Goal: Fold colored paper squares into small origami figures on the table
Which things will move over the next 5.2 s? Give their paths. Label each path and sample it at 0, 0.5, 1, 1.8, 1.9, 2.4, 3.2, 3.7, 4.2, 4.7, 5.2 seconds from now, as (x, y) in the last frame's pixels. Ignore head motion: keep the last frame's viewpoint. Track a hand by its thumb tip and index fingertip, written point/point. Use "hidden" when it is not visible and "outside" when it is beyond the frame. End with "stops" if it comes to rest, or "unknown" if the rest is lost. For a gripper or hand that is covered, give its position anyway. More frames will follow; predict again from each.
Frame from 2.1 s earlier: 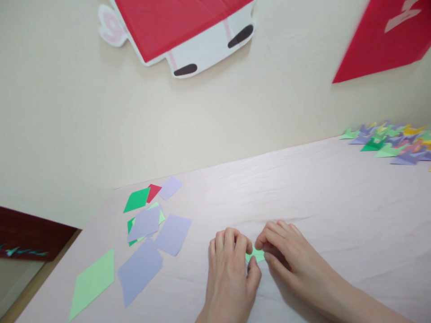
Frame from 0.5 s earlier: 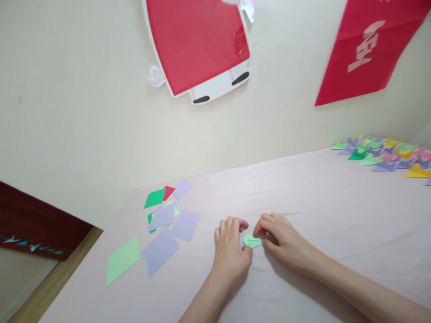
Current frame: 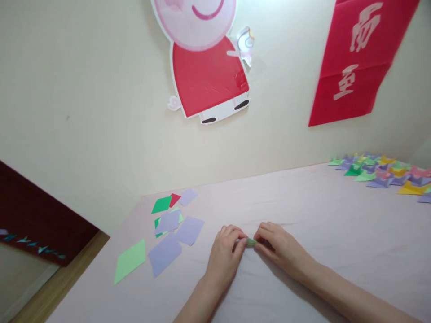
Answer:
light green folded origami paper: (250, 242) (244, 226) (246, 229) (250, 233) (251, 235) (249, 235) (245, 243) (246, 245) (248, 247) (252, 246) (252, 248)
left hand: (244, 240)/(249, 245) (248, 225)/(245, 231) (242, 223)/(243, 227) (249, 230)/(247, 231) (252, 231)/(250, 234) (242, 227)/(241, 227) (235, 239)/(243, 232) (239, 239)/(250, 243) (242, 248)/(253, 247) (249, 241)/(249, 246) (248, 239)/(249, 244)
right hand: (259, 243)/(257, 248) (251, 227)/(259, 237) (248, 231)/(252, 235) (252, 227)/(253, 224) (252, 229)/(253, 229) (254, 226)/(259, 234) (254, 242)/(249, 240) (254, 243)/(253, 249) (256, 241)/(254, 249) (255, 237)/(254, 243) (253, 236)/(255, 243)

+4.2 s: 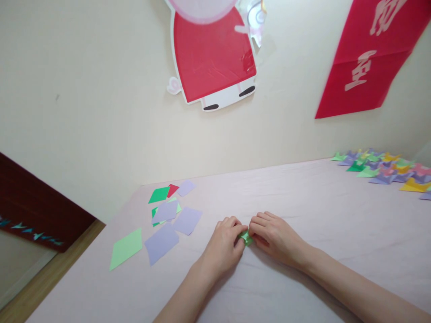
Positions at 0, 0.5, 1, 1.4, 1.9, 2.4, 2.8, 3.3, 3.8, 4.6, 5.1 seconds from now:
light green folded origami paper: (246, 238) (251, 237) (250, 239) (253, 239) (249, 239) (247, 239) (246, 239) (249, 239) (249, 239) (244, 220) (248, 223)
left hand: (241, 239)/(251, 239) (247, 232)/(247, 237) (246, 230)/(247, 236) (249, 233)/(250, 236) (243, 231)/(247, 234) (245, 228)/(249, 232) (245, 224)/(250, 229) (249, 229)/(249, 230) (249, 223)/(249, 230) (251, 220)/(247, 215) (253, 226)/(253, 220)
right hand: (255, 233)/(253, 240) (254, 229)/(252, 234) (252, 227)/(254, 234) (253, 228)/(253, 236) (249, 225)/(252, 233) (252, 232)/(250, 232) (249, 231)/(250, 231) (248, 230)/(250, 230) (250, 231)/(253, 232) (250, 217)/(254, 223) (251, 220)/(248, 217)

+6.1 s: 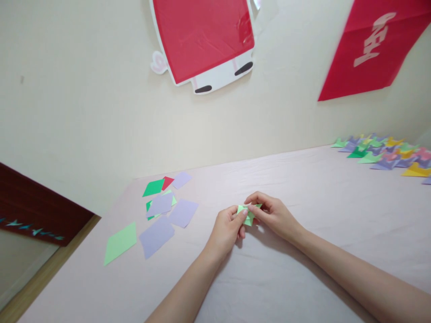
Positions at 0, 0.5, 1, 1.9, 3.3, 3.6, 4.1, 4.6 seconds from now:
left hand: (251, 208)/(249, 220) (245, 208)/(243, 222) (244, 207)/(243, 220) (251, 209)/(250, 220) (266, 243)/(254, 216) (265, 247)/(251, 220) (248, 255)/(235, 228) (250, 224)/(252, 216)
right hand: (248, 207)/(247, 208) (248, 204)/(254, 213) (249, 202)/(254, 211) (247, 207)/(254, 219) (257, 207)/(248, 197) (257, 207)/(249, 196) (257, 208)/(249, 197) (265, 214)/(251, 208)

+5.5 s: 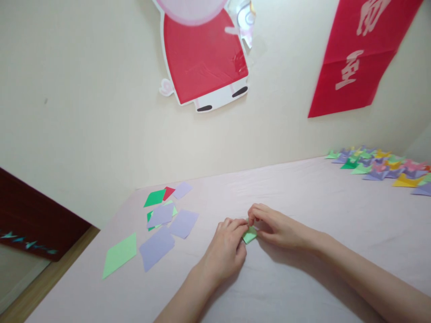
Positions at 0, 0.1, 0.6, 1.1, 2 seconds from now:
left hand: (241, 242)/(256, 232) (242, 241)/(256, 232) (246, 236)/(253, 238) (247, 229)/(251, 236) (247, 223)/(250, 229)
right hand: (263, 231)/(254, 230) (263, 234)/(255, 232) (255, 229)/(256, 235) (258, 226)/(260, 229) (253, 225)/(254, 226)

